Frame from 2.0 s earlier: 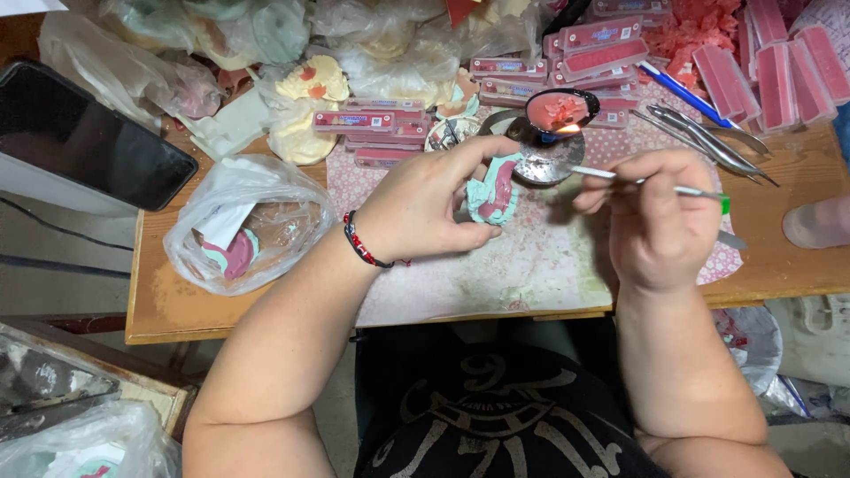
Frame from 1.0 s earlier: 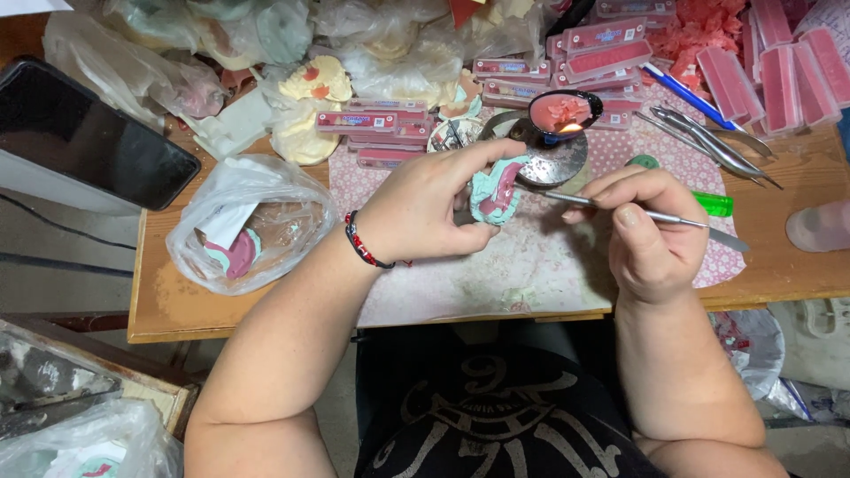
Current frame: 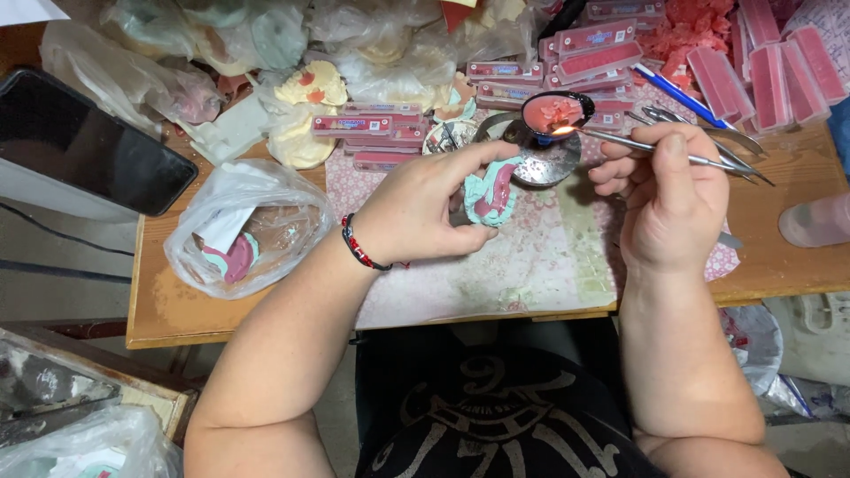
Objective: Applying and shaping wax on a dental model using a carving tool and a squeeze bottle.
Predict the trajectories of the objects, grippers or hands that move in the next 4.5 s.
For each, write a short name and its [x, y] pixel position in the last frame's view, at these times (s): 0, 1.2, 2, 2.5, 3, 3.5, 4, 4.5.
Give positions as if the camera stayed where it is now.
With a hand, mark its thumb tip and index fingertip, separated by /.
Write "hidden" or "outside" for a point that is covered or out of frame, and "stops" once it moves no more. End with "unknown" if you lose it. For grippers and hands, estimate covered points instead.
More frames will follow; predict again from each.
metal wax carving tool: [656, 149] [595, 209] [588, 223] [596, 222] [657, 152] [648, 154] [597, 215] [587, 223]
left hand: [477, 230]/[513, 153] [466, 233]/[517, 158] [466, 231]/[514, 157] [468, 230]/[516, 156] [486, 232]/[496, 146] [475, 231]/[503, 134] [480, 227]/[509, 141] [484, 229]/[508, 143]
right hand: [667, 135]/[640, 137] [601, 215]/[582, 206] [597, 228]/[579, 224] [604, 226]/[585, 222] [677, 140]/[647, 140] [674, 145]/[644, 144] [612, 217]/[588, 209] [604, 226]/[582, 218]

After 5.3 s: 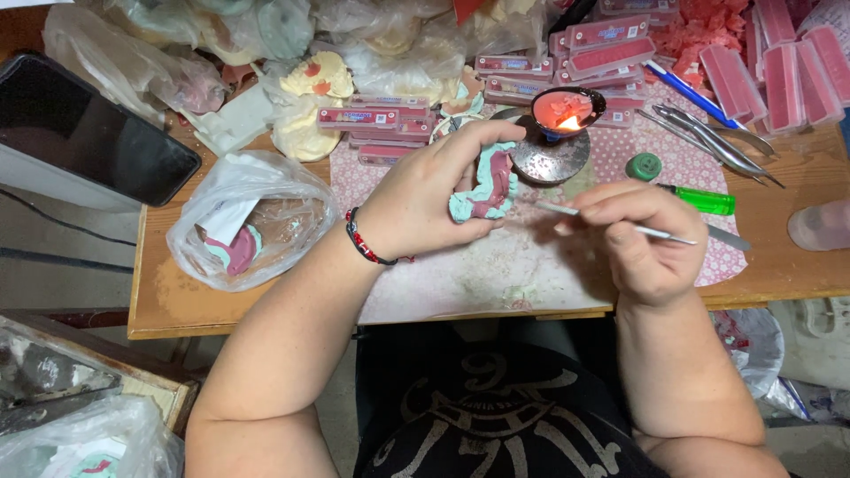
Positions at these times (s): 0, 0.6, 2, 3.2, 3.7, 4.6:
teal dental model with pink wax: [487, 185] [484, 166] [486, 176] [498, 182] stops
metal wax carving tool: [610, 223] [657, 149] [594, 216] [665, 171] [603, 206] [642, 198]
left hand: [481, 226]/[517, 141] [492, 219]/[507, 116] [483, 210]/[512, 128] [490, 230]/[518, 139] stops
right hand: [620, 225]/[598, 215] [677, 136]/[647, 133] [606, 223]/[584, 211] [679, 161]/[646, 157] [611, 207]/[589, 198] [653, 198]/[627, 188]

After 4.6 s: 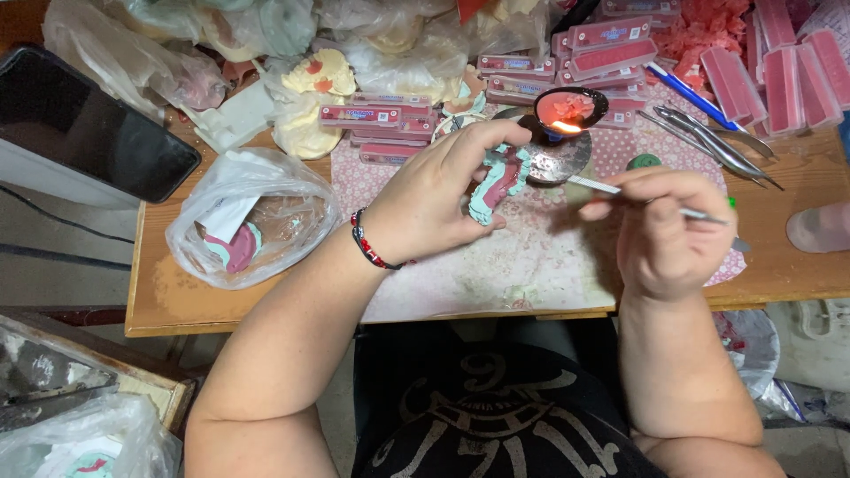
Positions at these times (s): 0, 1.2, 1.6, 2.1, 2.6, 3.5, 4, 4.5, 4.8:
metal wax carving tool: [644, 199] [606, 206] [598, 214] [602, 214] [585, 217] [657, 152] [589, 208] stops
right hand: [656, 200]/[630, 190] [610, 211]/[591, 199] [606, 221]/[588, 209] [609, 222]/[591, 209] [595, 223]/[576, 212] [674, 142]/[649, 141] [599, 210]/[580, 198] [593, 215]/[575, 205] [594, 215]/[574, 208]

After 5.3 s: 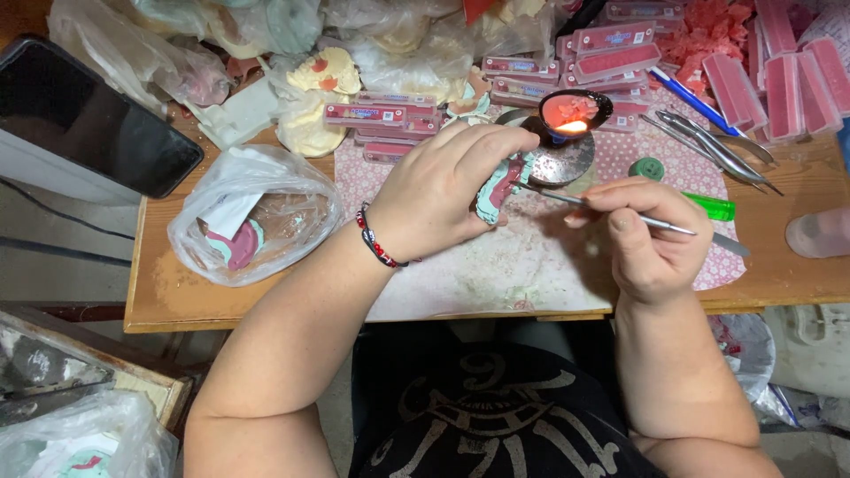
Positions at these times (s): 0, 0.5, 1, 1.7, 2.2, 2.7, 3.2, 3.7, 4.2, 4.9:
metal wax carving tool: [606, 208] [615, 198] [616, 204] [665, 159] [617, 209] [616, 209] [616, 219] [616, 223] [650, 201] [670, 180]
left hand: [492, 217]/[530, 143] [498, 230]/[529, 133] [497, 228]/[536, 120] [500, 235]/[522, 134] [490, 227]/[521, 136] [508, 238]/[525, 130] [508, 237]/[533, 136] [508, 235]/[534, 139] [506, 233]/[532, 150] [503, 225]/[532, 163]
right hand: [614, 214]/[593, 204] [625, 203]/[607, 190] [625, 209]/[607, 195] [683, 151]/[661, 150] [630, 213]/[607, 200] [635, 217]/[611, 204] [629, 228]/[608, 213] [633, 233]/[610, 219] [664, 207]/[637, 192] [682, 177]/[654, 166]

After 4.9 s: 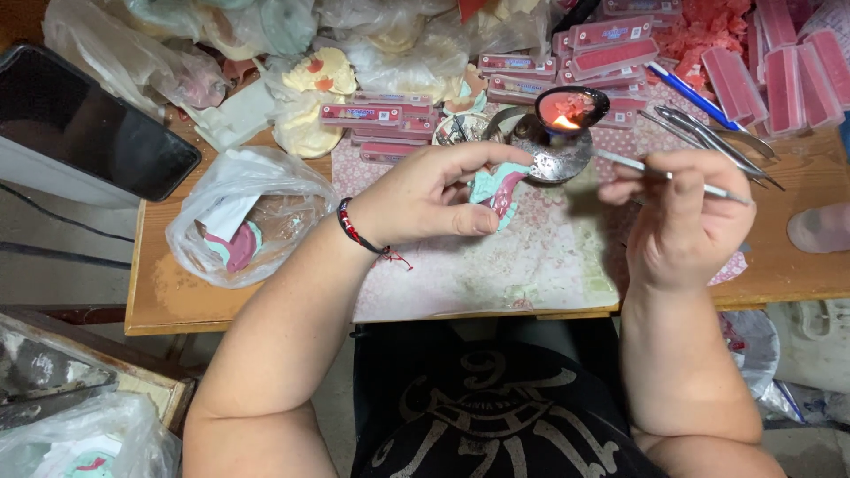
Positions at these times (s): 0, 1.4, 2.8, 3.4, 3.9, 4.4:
metal wax carving tool: [668, 177] [600, 221] [612, 237] [597, 244] [599, 230] [585, 242]
left hand: [499, 224]/[528, 161] [500, 227]/[527, 168] [500, 257]/[519, 139] [506, 247]/[513, 139] [502, 234]/[508, 141] [501, 228]/[510, 140]
right hand: [679, 174]/[652, 162] [616, 227]/[596, 216] [630, 246]/[606, 234] [606, 256]/[585, 239] [609, 239]/[590, 226] [597, 259]/[574, 240]

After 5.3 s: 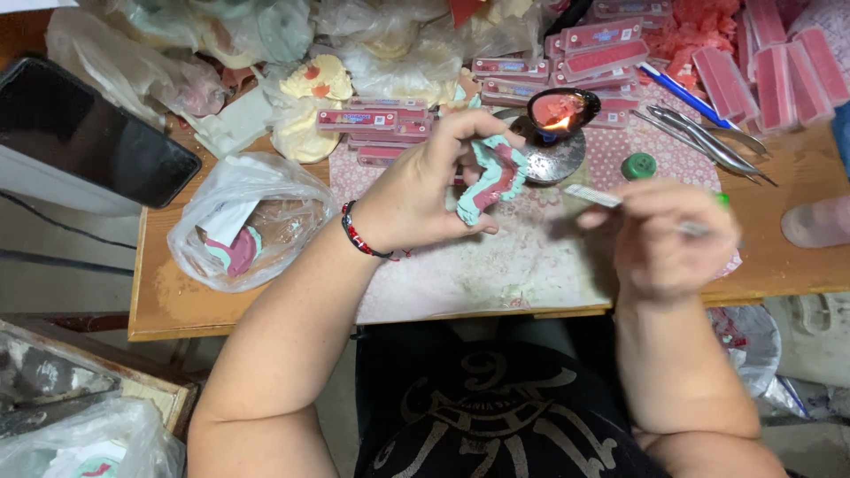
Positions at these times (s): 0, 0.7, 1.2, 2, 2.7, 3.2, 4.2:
teal dental model with pink wax: [491, 178] [509, 229] [505, 273] [496, 244] [494, 239] [495, 237] [501, 236]
metal wax carving tool: [640, 210] [631, 154] [671, 192] [653, 222] [656, 216] [652, 215] hidden
left hand: [504, 227]/[501, 135] [503, 293]/[521, 198] [483, 332]/[528, 243] [481, 304]/[515, 219] [478, 301]/[512, 214] [479, 300]/[514, 213] [486, 294]/[519, 202]
right hand: [659, 214]/[633, 204] [660, 94]/[641, 137] [709, 144]/[682, 182] [655, 225]/[646, 213] [641, 204]/[655, 207] [638, 205]/[652, 209] [575, 220]/[591, 222]

